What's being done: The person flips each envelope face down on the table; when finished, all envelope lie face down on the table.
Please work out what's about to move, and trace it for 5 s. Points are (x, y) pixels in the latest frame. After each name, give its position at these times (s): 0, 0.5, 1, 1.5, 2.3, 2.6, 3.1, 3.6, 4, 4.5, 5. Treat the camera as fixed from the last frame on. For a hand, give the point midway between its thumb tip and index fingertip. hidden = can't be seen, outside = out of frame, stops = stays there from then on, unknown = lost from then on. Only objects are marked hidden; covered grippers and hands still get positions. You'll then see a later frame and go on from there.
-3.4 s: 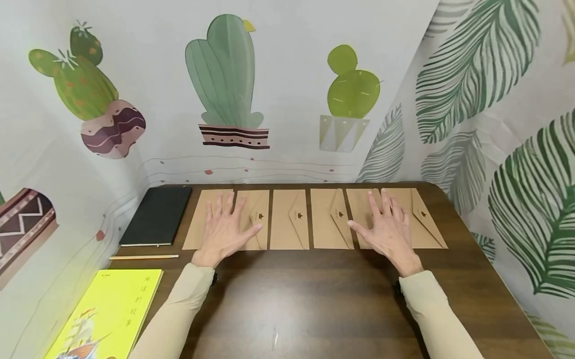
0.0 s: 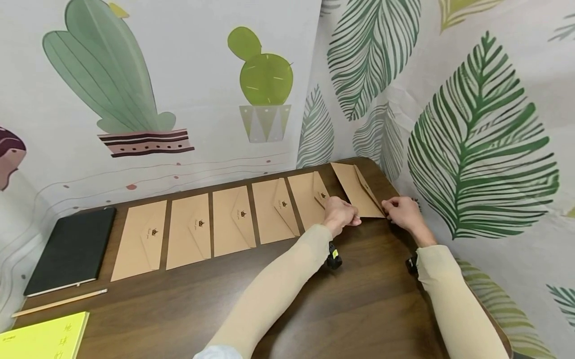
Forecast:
brown paper envelope: (358, 190) (358, 190) (364, 186) (364, 180) (354, 181) (351, 182) (355, 190) stops
left hand: (359, 212) (359, 214) (362, 214) (375, 207) (373, 201) (367, 201) (355, 213) (354, 219) (350, 212) (354, 210) (342, 202)
right hand: (386, 205) (386, 206) (390, 199) (385, 197) (370, 217) (373, 209) (379, 209) (379, 208) (381, 208) (380, 207) (352, 207)

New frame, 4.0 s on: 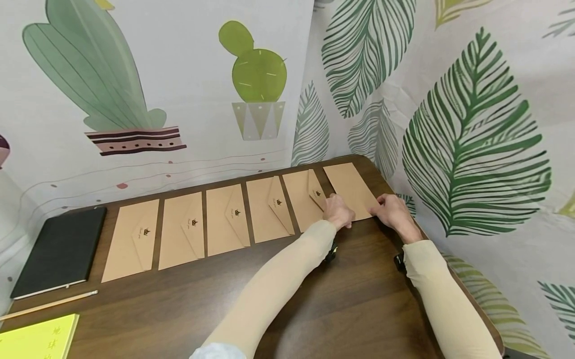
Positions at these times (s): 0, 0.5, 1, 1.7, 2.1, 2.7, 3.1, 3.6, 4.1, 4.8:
brown paper envelope: (305, 198) (305, 198) (305, 198) (305, 198) (305, 201) (309, 201) (313, 201) (314, 199) (314, 198) (318, 194)
left hand: (345, 210) (348, 208) (336, 200) (299, 210) (299, 215) (301, 217) (304, 217) (307, 214) (310, 214) (320, 221)
right hand: (375, 206) (375, 205) (347, 205) (331, 217) (336, 217) (341, 215) (345, 213) (346, 210) (342, 208) (345, 203)

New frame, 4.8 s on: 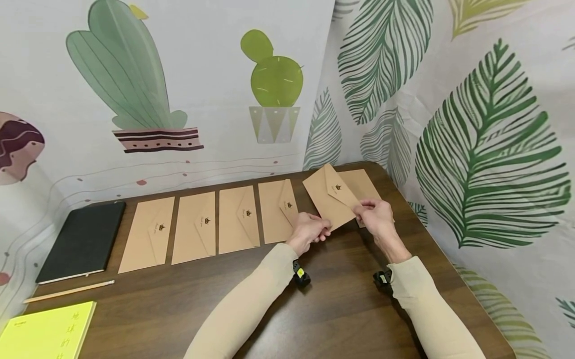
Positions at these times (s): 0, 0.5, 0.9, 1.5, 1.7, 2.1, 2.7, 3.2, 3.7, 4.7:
brown paper envelope: (331, 196) (334, 194) (330, 190) (321, 187) (321, 188) (325, 195) (323, 197) (323, 200) stops
left hand: (330, 225) (334, 224) (340, 209) (343, 207) (339, 209) (333, 210) (318, 214) (319, 223) (313, 222) (309, 214)
right hand: (356, 208) (357, 205) (352, 205) (340, 218) (340, 225) (337, 220) (340, 217) (343, 216) (344, 218) (334, 214)

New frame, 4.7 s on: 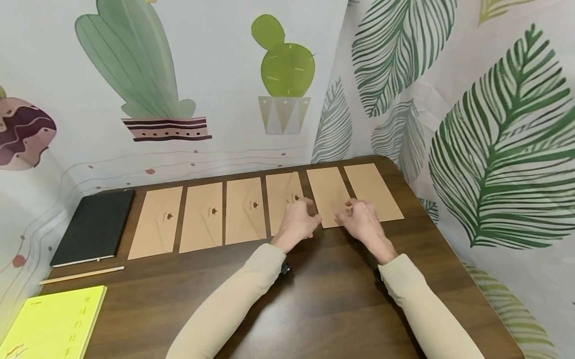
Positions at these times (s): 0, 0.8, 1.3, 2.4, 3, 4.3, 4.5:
left hand: (317, 209) (272, 210) (267, 212) (272, 215) (275, 215) (282, 219) (286, 221)
right hand: (342, 209) (304, 223) (305, 226) (317, 218) (313, 216) (311, 209) (310, 207)

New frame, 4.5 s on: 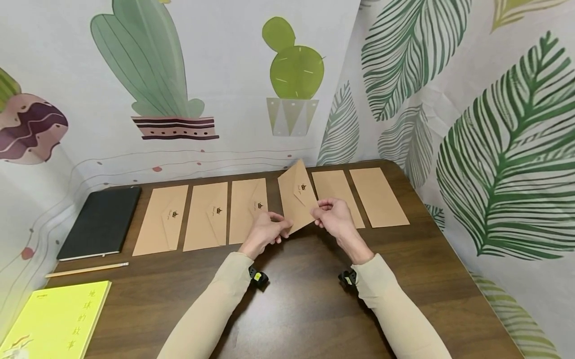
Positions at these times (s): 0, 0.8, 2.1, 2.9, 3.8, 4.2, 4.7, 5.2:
left hand: (290, 222) (303, 209) (282, 218) (282, 228) (281, 225) (281, 221) (254, 218) (231, 221)
right hand: (315, 209) (299, 215) (304, 217) (309, 224) (309, 229) (301, 220) (270, 228) (262, 237)

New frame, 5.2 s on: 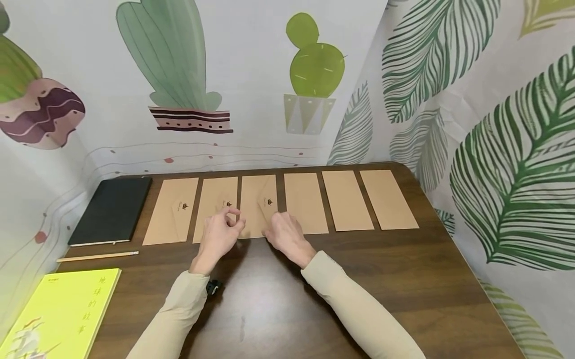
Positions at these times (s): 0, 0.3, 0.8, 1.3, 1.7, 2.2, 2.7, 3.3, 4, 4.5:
left hand: (242, 217) (241, 216) (239, 218) (244, 215) (245, 213) (245, 216) (248, 222) (263, 209) (254, 211) (241, 211)
right hand: (271, 233) (274, 232) (279, 230) (283, 228) (277, 223) (277, 218) (277, 214) (268, 212) (260, 218) (267, 223)

